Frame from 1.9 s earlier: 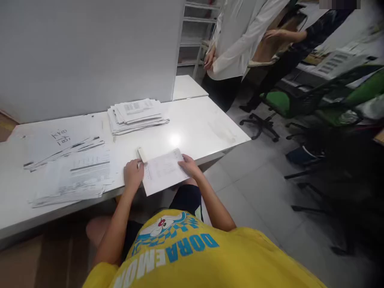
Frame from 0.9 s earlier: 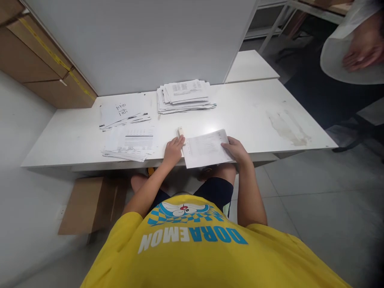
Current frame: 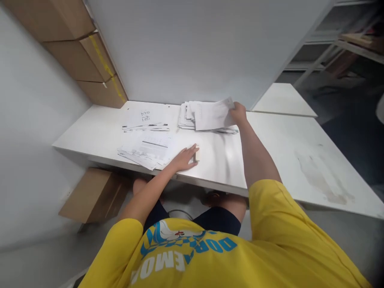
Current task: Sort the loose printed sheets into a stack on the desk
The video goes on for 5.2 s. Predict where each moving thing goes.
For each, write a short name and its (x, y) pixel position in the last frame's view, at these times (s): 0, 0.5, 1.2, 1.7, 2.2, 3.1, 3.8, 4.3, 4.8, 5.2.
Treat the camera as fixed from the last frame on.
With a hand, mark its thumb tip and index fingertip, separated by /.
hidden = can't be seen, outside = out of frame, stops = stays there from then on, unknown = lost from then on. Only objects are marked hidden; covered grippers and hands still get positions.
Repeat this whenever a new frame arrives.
printed sheet with dark stripe: (154, 145) (154, 145) (153, 155) (171, 152) (169, 145) (175, 147) stops
left hand: (197, 164)/(200, 149) (200, 166)/(202, 150) (185, 158)/(180, 144) (176, 158)/(179, 150) (175, 155)/(173, 147) (169, 156)/(175, 150) stops
right hand: (231, 109)/(229, 108) (227, 104)/(240, 98) (212, 166)/(216, 158) stops

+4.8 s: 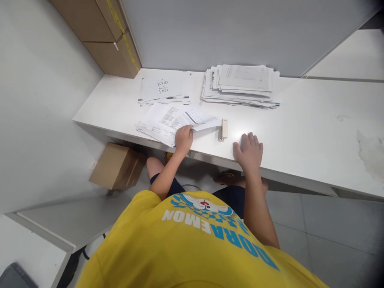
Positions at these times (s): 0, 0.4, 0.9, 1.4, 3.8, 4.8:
printed sheet with dark stripe: (200, 119) (201, 120) (200, 141) (198, 151) (214, 146) (167, 175)
sheet with faint handwriting: hidden hidden hidden hidden (168, 119) (147, 131)
left hand: (190, 130)/(194, 127) (190, 129)/(193, 127) (206, 155)/(198, 157) (193, 170)/(190, 161) (165, 128)/(165, 127) (134, 146)/(134, 148)
right hand: (236, 143)/(242, 134) (236, 143)/(242, 133) (234, 166)/(220, 160) (224, 164)/(219, 162) (227, 164)/(223, 162) (171, 174)/(179, 176)

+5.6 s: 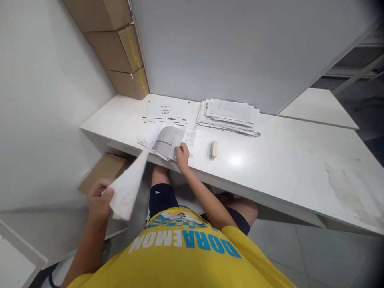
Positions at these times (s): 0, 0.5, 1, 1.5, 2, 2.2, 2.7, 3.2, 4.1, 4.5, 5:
printed sheet with dark stripe: (168, 142) (183, 162) hidden hidden hidden hidden hidden hidden hidden hidden hidden
sheet with faint handwriting: (128, 189) (161, 173) (183, 162) (219, 166) (218, 164) (221, 169) (223, 178) (226, 172) (235, 169) stops
right hand: (179, 145)/(181, 151) (198, 169)/(200, 172) (195, 173)/(195, 166) (230, 167)/(228, 165) (229, 176)/(234, 170) (234, 179)/(237, 176) (242, 189)/(250, 180) (247, 182)/(247, 174) (259, 174)/(258, 167) (257, 174)/(258, 168) (262, 174)/(264, 168)

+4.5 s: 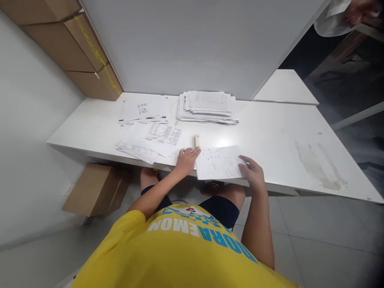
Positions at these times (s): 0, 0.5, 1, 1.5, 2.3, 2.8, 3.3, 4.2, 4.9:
sheet with faint handwriting: (219, 162) (220, 161) (223, 103) (211, 102) stops
sheet with large Chinese characters: (142, 108) (142, 108) (142, 108) (142, 108) (142, 110) (139, 111) (145, 108) (170, 171) (198, 176)
left hand: (192, 158)/(201, 150) (192, 159)/(201, 149) (192, 160)/(200, 149) (194, 162)/(201, 151) (154, 115)/(150, 111) (154, 115)/(146, 113) (148, 114)/(149, 114) (174, 190)/(181, 187) (163, 170)/(165, 161)
right hand: (239, 164)/(239, 157) (243, 164)/(244, 157) (241, 105)/(244, 101) (220, 119)/(223, 113) (213, 134)/(216, 130) (214, 135)/(216, 130) (213, 133)/(215, 129) (201, 194)/(195, 188) (217, 186)/(215, 183)

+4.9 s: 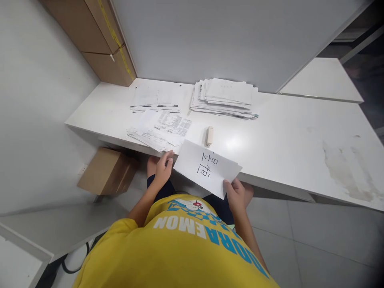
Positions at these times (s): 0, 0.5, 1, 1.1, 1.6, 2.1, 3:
sheet with large Chinese characters: (206, 167) (222, 155) (222, 153) (224, 158) (222, 160) (217, 169) (230, 162)
left hand: (171, 158)/(173, 149) (190, 153)/(188, 147) (195, 157)/(197, 150) (195, 159)/(198, 154) (190, 157)/(193, 157) (191, 160)/(190, 153) (209, 150)/(214, 140)
right hand: (225, 180)/(223, 176) (243, 164)/(240, 164) (241, 159)/(243, 158) (238, 160)/(242, 158) (238, 163)/(238, 162) (235, 174)/(247, 162) (250, 167)/(248, 161)

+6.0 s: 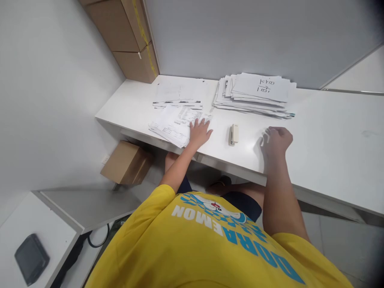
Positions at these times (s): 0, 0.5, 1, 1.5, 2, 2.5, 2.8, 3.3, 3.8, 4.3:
sheet with dense printed tables: (193, 119) (202, 127) (206, 144) (227, 161) (229, 158) (232, 162) (240, 158) (246, 159) (259, 160) (260, 159)
left hand: (211, 131)/(208, 122) (207, 141)/(205, 131) (198, 160)/(209, 149) (214, 175)/(223, 171) (194, 156)/(193, 152) (211, 160)/(210, 160) (211, 160)/(210, 159) (218, 162)/(214, 168) (218, 163)/(219, 164) (238, 149)/(243, 136)

